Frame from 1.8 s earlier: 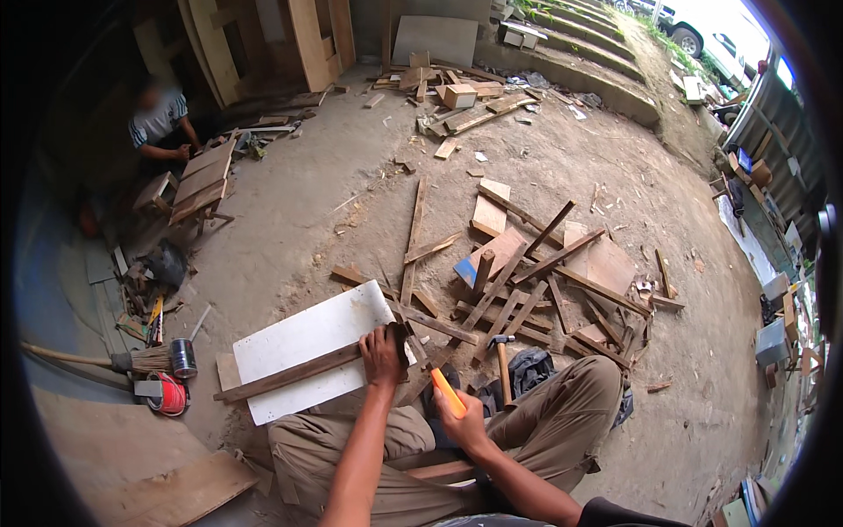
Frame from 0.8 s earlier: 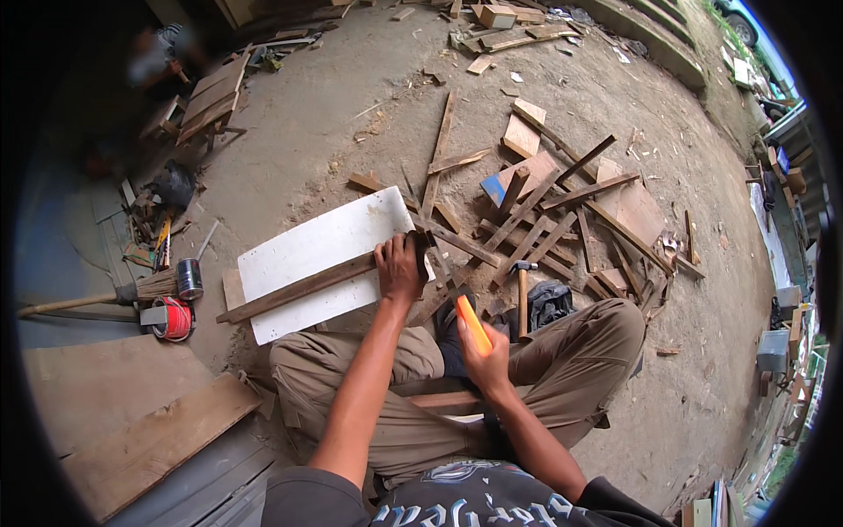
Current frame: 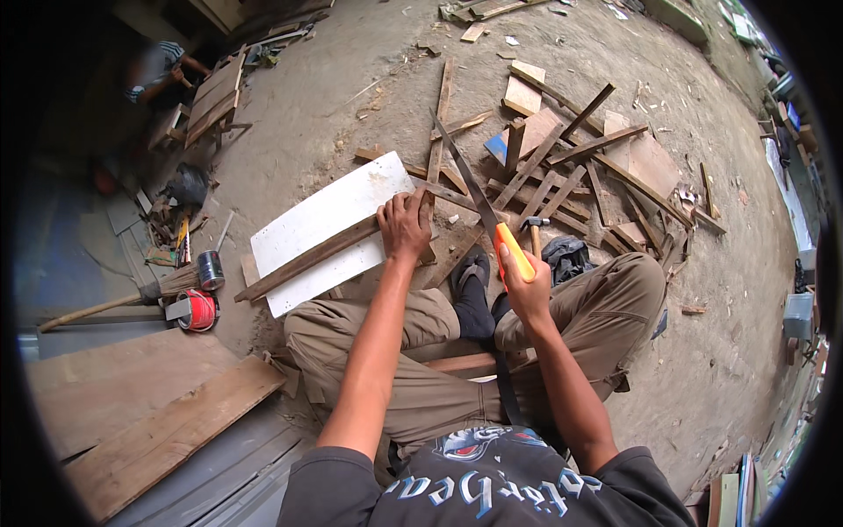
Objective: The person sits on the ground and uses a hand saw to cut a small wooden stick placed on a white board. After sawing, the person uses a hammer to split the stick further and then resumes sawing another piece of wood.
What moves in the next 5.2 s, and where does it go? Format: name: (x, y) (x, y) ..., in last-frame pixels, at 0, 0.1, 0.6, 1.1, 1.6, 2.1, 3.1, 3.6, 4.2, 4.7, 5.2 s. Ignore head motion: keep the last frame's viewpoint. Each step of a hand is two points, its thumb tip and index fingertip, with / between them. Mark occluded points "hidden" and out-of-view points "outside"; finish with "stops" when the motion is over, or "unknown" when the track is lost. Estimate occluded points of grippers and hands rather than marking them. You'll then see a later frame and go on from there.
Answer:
hand saw with orange handle: (491, 217) (495, 220) (491, 212) (488, 212) (484, 210) (467, 219) (454, 241) (468, 269) (456, 236) (469, 269) (471, 271)
left hand: (428, 206)/(420, 187) (434, 205)/(422, 189) (433, 194)/(419, 188) (432, 196)/(419, 190) (430, 204)/(432, 199) (417, 188)/(410, 195) (406, 195)/(410, 195) (413, 197)/(412, 199) (415, 198)/(414, 200) (405, 183)/(403, 189) (408, 182)/(402, 189)
right hand: (503, 248)/(503, 269) (504, 250)/(506, 271) (496, 239)/(497, 259) (494, 239)/(495, 260) (495, 241)/(494, 261) (472, 259)/(483, 271) (465, 281)/(478, 299) (481, 317)/(485, 324) (469, 280)/(471, 286) (479, 316)/(480, 317) (479, 308)/(486, 318)

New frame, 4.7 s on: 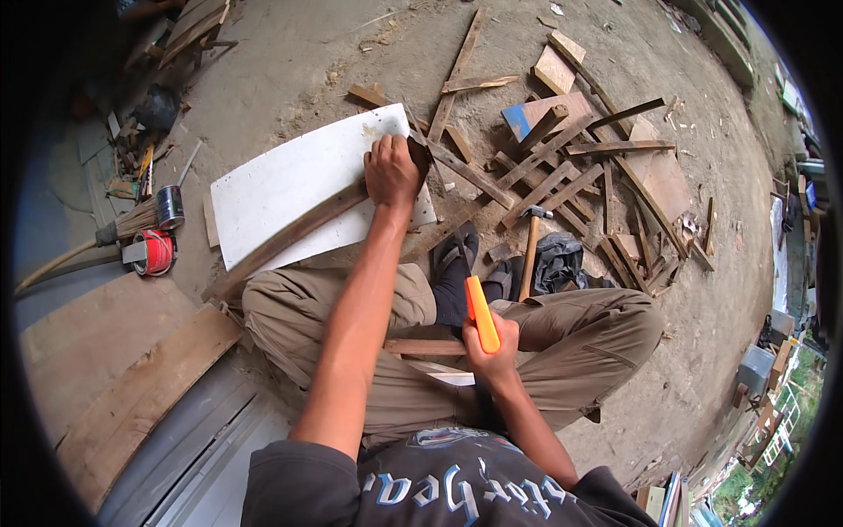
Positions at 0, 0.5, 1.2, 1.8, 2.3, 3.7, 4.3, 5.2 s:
hand saw with orange handle: (465, 267) (468, 271) (462, 284) (458, 283) (462, 283) (460, 241) (462, 252) (478, 215)
long dark wooden stick: (316, 217) (302, 206) (306, 222) (325, 228) (323, 222) (316, 228) (325, 230) (309, 223)
left hand: (406, 144)/(402, 150) (411, 143)/(401, 150) (398, 164)/(398, 168) (409, 177)/(402, 185) (400, 166)/(392, 178) (411, 170)/(405, 178) (413, 174)/(408, 181) (427, 168)/(418, 174)
right hand: (467, 324)/(467, 324) (469, 316)/(474, 326) (463, 348)/(470, 351) (462, 349)/(464, 343) (469, 352)/(469, 344) (465, 305)/(468, 311) (462, 305)/(464, 297) (502, 255)/(503, 277)

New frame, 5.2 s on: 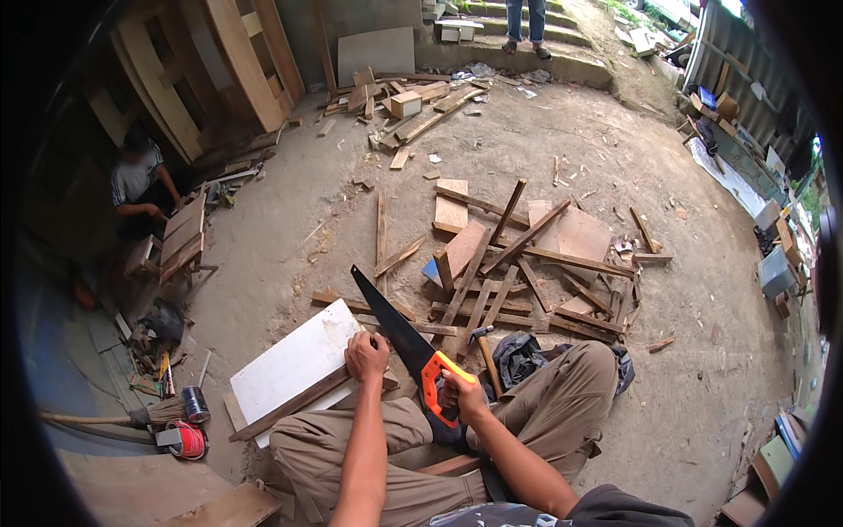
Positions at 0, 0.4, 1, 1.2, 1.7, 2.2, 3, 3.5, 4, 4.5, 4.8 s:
hand saw with orange handle: (418, 352) (435, 344) (428, 346) (420, 350) (408, 362) (404, 362) (432, 396) (440, 412) (441, 400) (424, 377) (435, 405)
left hand: (378, 335)/(374, 342) (394, 345)/(389, 338) (393, 336)/(387, 337) (380, 328)/(376, 329) (374, 339)/(371, 340) (369, 344)/(372, 345) (370, 343)/(370, 346) (363, 336)/(361, 340) (371, 340)/(369, 345) (366, 331)/(363, 338) (360, 331)/(358, 338)
right hand: (447, 372)/(456, 386) (445, 374)/(447, 387) (440, 375)/(445, 389) (434, 379)/(441, 391) (422, 396)/(426, 400) (419, 396)/(423, 399) (445, 428)/(449, 431) (460, 442)/(461, 442) (456, 431)/(458, 433) (445, 413)/(448, 417) (448, 427)/(449, 428)

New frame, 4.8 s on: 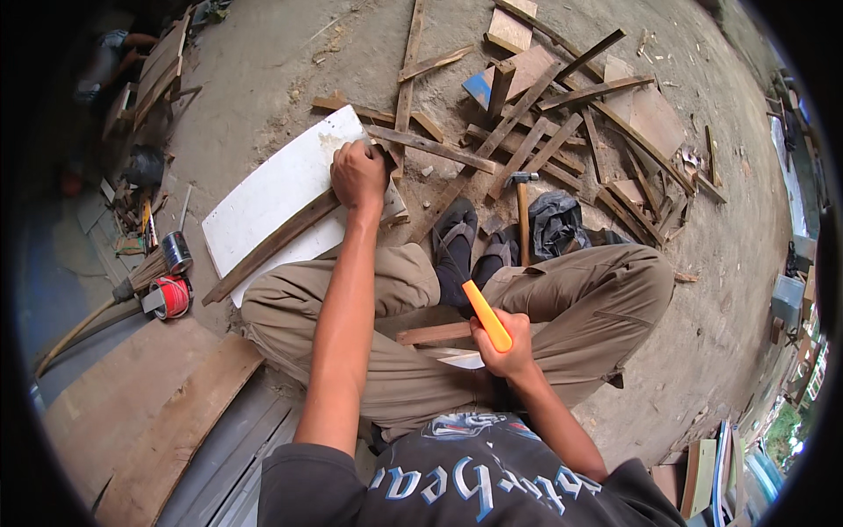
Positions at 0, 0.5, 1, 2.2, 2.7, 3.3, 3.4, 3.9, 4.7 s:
hand saw with orange handle: (460, 273) (469, 188) (435, 197) (451, 240) (482, 219) (482, 190) (472, 186) (480, 191) (501, 188)
long dark wooden stick: (295, 227) (301, 231) (296, 232) (299, 229) (297, 223) (305, 254) (309, 267) (333, 281) (332, 271)
left hand: (369, 149)/(365, 158) (389, 149)/(379, 155) (383, 150)/(375, 160) (368, 144)/(362, 155) (385, 158)/(377, 168) (402, 199)/(392, 215) (407, 200)/(403, 208) (436, 210)/(437, 204) (449, 233)/(443, 220)
right hand: (472, 308)/(473, 308) (477, 233)/(476, 247) (442, 248)/(449, 255) (472, 292)/(470, 295) (496, 259)/(500, 276) (442, 260)/(454, 246) (434, 262)/(447, 239) (477, 253)/(468, 242) (461, 259)/(470, 241)

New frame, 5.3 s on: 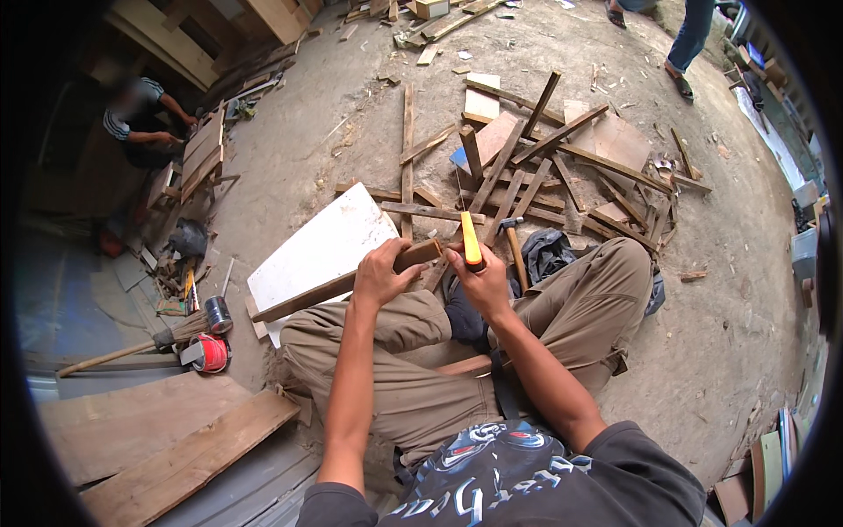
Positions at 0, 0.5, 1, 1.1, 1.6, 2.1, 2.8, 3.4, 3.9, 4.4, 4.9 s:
hand saw with orange handle: (465, 213) (437, 225) (421, 236) (420, 236) (444, 260) (440, 249) (456, 287) (449, 271) (436, 256) (459, 297) (448, 277)
long dark wooden stick: (346, 282) (328, 277) (326, 276) (327, 276) stops
left hand: (422, 266)/(408, 246) (402, 240)/(389, 223) (407, 241)/(394, 225) (408, 241)/(395, 225) (409, 246)/(396, 226) (410, 243)/(395, 225) (404, 240)/(389, 221) (406, 243)/(393, 223) (409, 242)/(397, 226) (401, 240)/(387, 220) (403, 243)/(391, 225)
right hand: (450, 255)/(455, 253) (443, 262)/(450, 270) (430, 273)/(437, 278) (429, 273)/(436, 279) (455, 300)/(461, 306) (452, 292)/(461, 298) (468, 329)/(475, 336) (464, 306)/(471, 318) (448, 289)/(457, 303) (460, 325)/(468, 331) (449, 301)/(457, 313)

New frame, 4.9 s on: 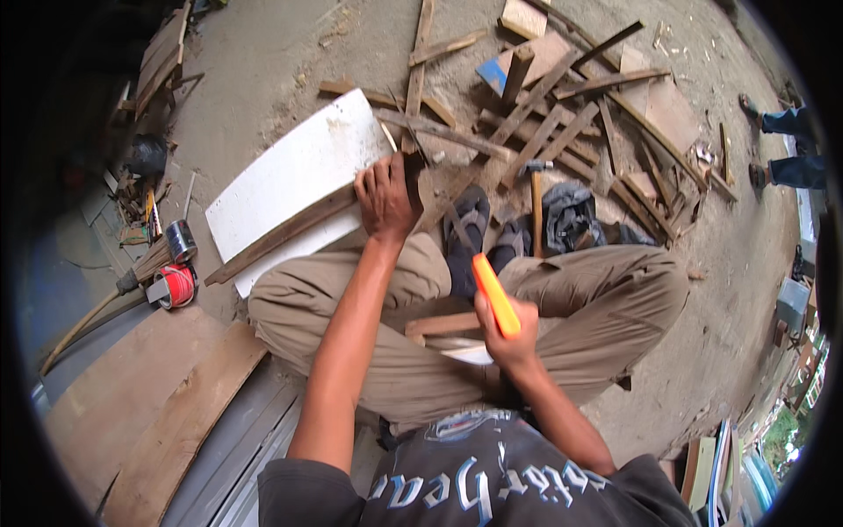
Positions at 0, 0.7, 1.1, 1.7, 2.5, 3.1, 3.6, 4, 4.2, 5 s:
hand saw with orange handle: (472, 250) (481, 190) (476, 146) (503, 154) (559, 199) stops
long dark wooden stick: (314, 215) (316, 204) (299, 200) (292, 225) (330, 220) (356, 195) (377, 179) (405, 174) (398, 177) (182, 188)
hammer with wooden handle: (537, 204) (537, 204) (537, 204) hidden hidden hidden hidden hidden hidden (564, 200)
left hand: (409, 176)/(397, 152) (431, 174)/(407, 154) (429, 185)/(407, 180) (425, 220)/(404, 214) (418, 203)/(434, 177) (440, 217)/(456, 183) (462, 207)/(472, 176) (484, 206)/(498, 174) (483, 199)/(489, 169) unknown
right hand: (469, 286)/(474, 297) (480, 223)/(490, 238) (490, 197)/(499, 192) (520, 194)/(524, 186) (479, 232)/(459, 200) (498, 212)/(481, 193) (535, 225)/(539, 223) (525, 220)/(532, 214) (521, 220)/(529, 213) (565, 199)/(564, 207)

